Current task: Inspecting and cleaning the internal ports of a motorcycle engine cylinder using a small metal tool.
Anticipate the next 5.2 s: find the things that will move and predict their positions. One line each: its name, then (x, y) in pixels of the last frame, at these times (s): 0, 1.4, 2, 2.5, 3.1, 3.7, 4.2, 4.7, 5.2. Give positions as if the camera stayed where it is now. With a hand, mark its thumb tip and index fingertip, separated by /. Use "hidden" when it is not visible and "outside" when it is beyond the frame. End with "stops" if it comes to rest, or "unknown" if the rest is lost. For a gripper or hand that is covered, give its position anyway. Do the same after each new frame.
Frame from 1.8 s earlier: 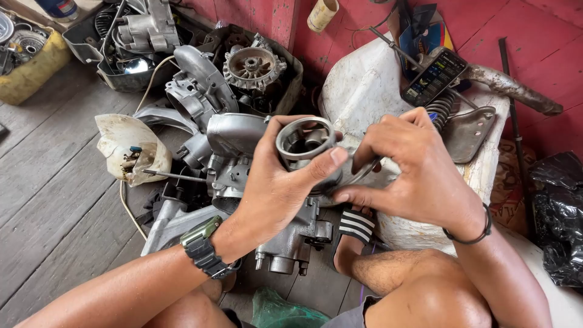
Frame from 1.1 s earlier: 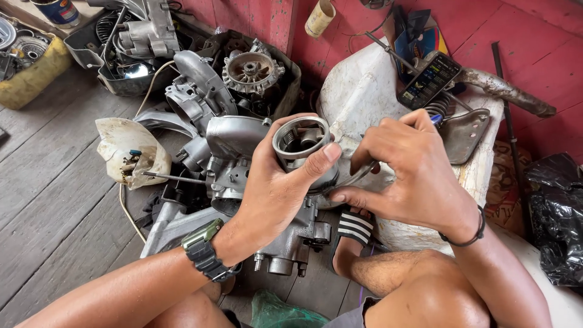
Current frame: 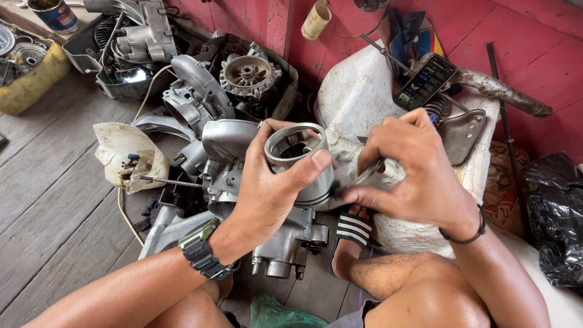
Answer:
silver metal piston: (302, 164) (307, 167) (298, 161) (299, 168) (299, 174) (298, 177) (295, 182) (299, 186) (301, 186)
toothbrush with blue handle: (372, 169) (371, 169) (361, 174) (361, 185) (361, 173) (355, 186) (360, 168) (367, 162) (364, 170)
left hand: (326, 155)/(306, 139) (299, 145)/(323, 129) (290, 138)/(311, 124) (285, 139)/(309, 135) (279, 137)/(315, 136) (286, 142)/(316, 143) (287, 142)/(316, 146) (301, 151)/(318, 162) (304, 153)/(318, 158)
right hand: (343, 202)/(365, 176) (343, 206)/(365, 179) (340, 191)/(349, 173) (330, 199)/(329, 185) (324, 190)/(334, 180) (312, 206)/(320, 197) (332, 180)/(346, 178) (325, 194)/(346, 189) (317, 205)/(338, 195)

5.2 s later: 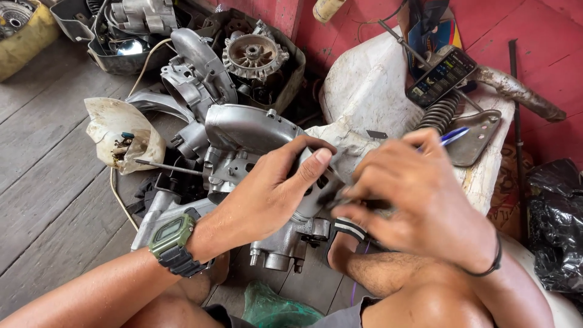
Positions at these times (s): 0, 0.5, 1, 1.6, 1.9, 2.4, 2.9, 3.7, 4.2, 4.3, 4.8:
silver metal piston: (317, 188) (319, 189) (319, 190) (320, 189) (315, 187) (313, 187) (312, 183) (309, 184) stops
toothbrush with blue handle: (387, 175) (395, 171) (402, 169) (404, 172) (394, 183) (390, 179) (373, 194) (367, 203) (365, 199) (364, 198) (364, 206)
left hand: (325, 152)/(335, 157) (328, 155)/(334, 157) (327, 154)/(334, 156) (326, 151)/(336, 156) (320, 148)/(339, 149) (319, 146)/(341, 145) (313, 142)/(338, 145) (309, 145)/(332, 152) (303, 142)/(330, 151) stops
right hand: (332, 209)/(356, 200) (330, 210)/(357, 197) (337, 201)/(365, 190) (337, 202)/(364, 189) (336, 208)/(359, 196) (354, 188)/(360, 177) (330, 207)/(343, 192) (314, 214)/(333, 206) (315, 212)/(331, 200) (314, 211)/(329, 198) (313, 218)/(333, 211)

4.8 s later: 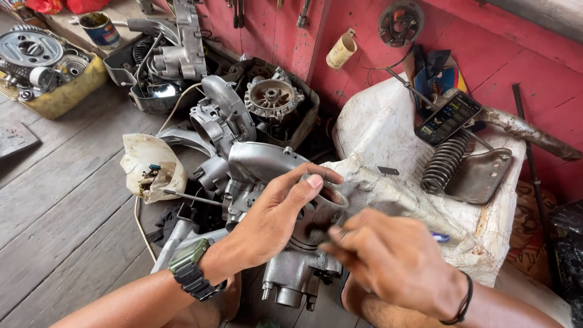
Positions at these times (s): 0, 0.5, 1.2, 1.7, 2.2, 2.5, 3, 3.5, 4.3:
toothbrush with blue handle: (373, 236) (386, 223) (380, 238) (378, 239) (384, 226) (381, 228) (385, 224) (380, 234) (385, 228)
left hand: (317, 177)/(342, 186) (318, 176)/(343, 187) (329, 187)/(347, 191) (329, 187)/(346, 191) (323, 178)/(344, 190) (323, 177)/(344, 194) (323, 175)/(347, 191) (320, 173)/(348, 189) (310, 164)/(347, 180)
right hand: (326, 246)/(345, 240) (351, 228)/(364, 219) (330, 248)/(348, 236) (325, 247)/(343, 237) (343, 237)/(357, 221) (338, 238)/(354, 229) (352, 230)/(368, 224) (336, 246)/(351, 232) (347, 236)/(362, 229)

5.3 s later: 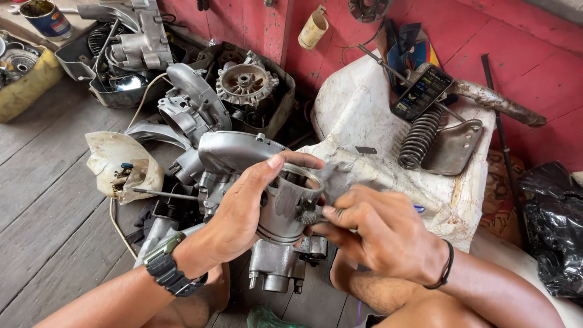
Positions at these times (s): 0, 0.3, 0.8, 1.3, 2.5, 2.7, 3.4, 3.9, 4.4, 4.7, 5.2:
silver metal piston: (288, 204) (290, 201) (292, 196) (289, 193) (296, 192) (294, 189) (305, 192) (303, 188) (294, 199) (295, 199) (296, 183)
toothbrush with blue handle: (357, 214) (351, 222) (350, 219) (361, 203) (356, 212) (359, 199) (361, 209) (366, 203) (360, 204) (360, 205) (380, 197)
left hand: (278, 155)/(321, 167) (283, 162)/(317, 165) (279, 156)/(307, 160) (291, 161)/(305, 160) (282, 156)/(310, 154) (278, 152)/(309, 152) (291, 169)/(311, 157) (294, 168)/(308, 149) (285, 159)/(313, 165) (282, 157)/(310, 162) (298, 174)/(301, 146)
right hand: (319, 230)/(336, 218) (315, 241)/(335, 231) (312, 235)/(332, 234) (331, 207)/(348, 201) (321, 220)/(333, 210) (328, 205)/(342, 196) (314, 222)/(330, 210) (328, 206)/(346, 196) (328, 212)/(341, 201) (326, 210)/(342, 205) (328, 208)/(340, 209)

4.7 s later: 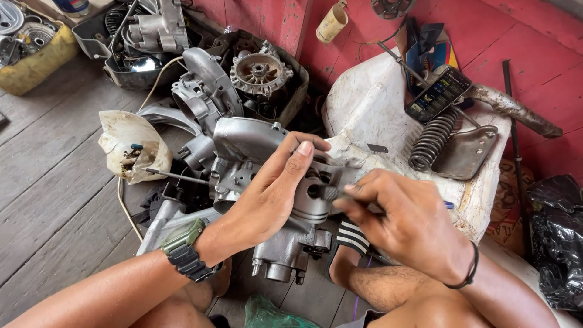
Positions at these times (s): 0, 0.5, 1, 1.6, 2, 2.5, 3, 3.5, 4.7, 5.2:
silver metal piston: (313, 189) (318, 172) (313, 161) (310, 155) (327, 162) (328, 169) (323, 171) (310, 158) (291, 159) (299, 162)
toothbrush with blue handle: (377, 200) (399, 194) (401, 188) (374, 191) (373, 193) (365, 196) (366, 210) (362, 188) (381, 160) (379, 185)
left hand: (305, 146)/(330, 154) (323, 163)/(324, 137) (322, 159)/(319, 127) (321, 165)/(315, 125) (342, 181)/(336, 138) (343, 198)/(338, 147) (330, 210)/(330, 148) (325, 195)/(313, 130) (286, 127)/(291, 102) (314, 147)/(305, 118)
right hand: (342, 203)/(359, 199) (345, 201)/(358, 203) (358, 190)/(349, 193) (341, 189)/(343, 176) (346, 182)/(358, 197) (342, 199)/(350, 217) (334, 215)/(350, 205) (346, 192)/(350, 171) (388, 175)/(389, 154) (389, 186)/(367, 183)

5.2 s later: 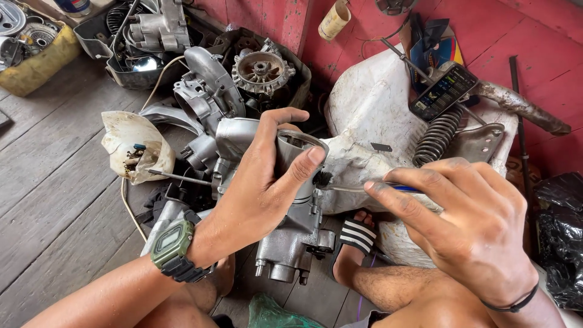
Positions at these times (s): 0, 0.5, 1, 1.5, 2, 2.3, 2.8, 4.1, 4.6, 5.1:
silver metal piston: (300, 165) (304, 166) (299, 160) (309, 160) (302, 158) (298, 154) (304, 156) (306, 160) (302, 160) (312, 159)
toothbrush with blue handle: (383, 188) (387, 191) (374, 189) (368, 198) (368, 191) (359, 189) (358, 194) (378, 200) (375, 195) (366, 198)
left hand: (315, 150)/(306, 119) (324, 158)/(314, 124) (315, 156)/(303, 113) (331, 172)/(317, 126) (321, 165)/(309, 125) (315, 163)/(304, 120) (324, 167)/(311, 121) (321, 159)/(308, 112) (315, 153)/(304, 111) (331, 175)/(316, 119)
right hand: (393, 189)/(370, 186) (349, 244)/(366, 192) (389, 195)/(359, 179) (368, 195)/(388, 215) (355, 202)/(356, 187) (356, 197)/(355, 185) (352, 209)/(348, 187) (367, 239)/(351, 184) (388, 196)/(352, 178) (370, 215)/(367, 200)

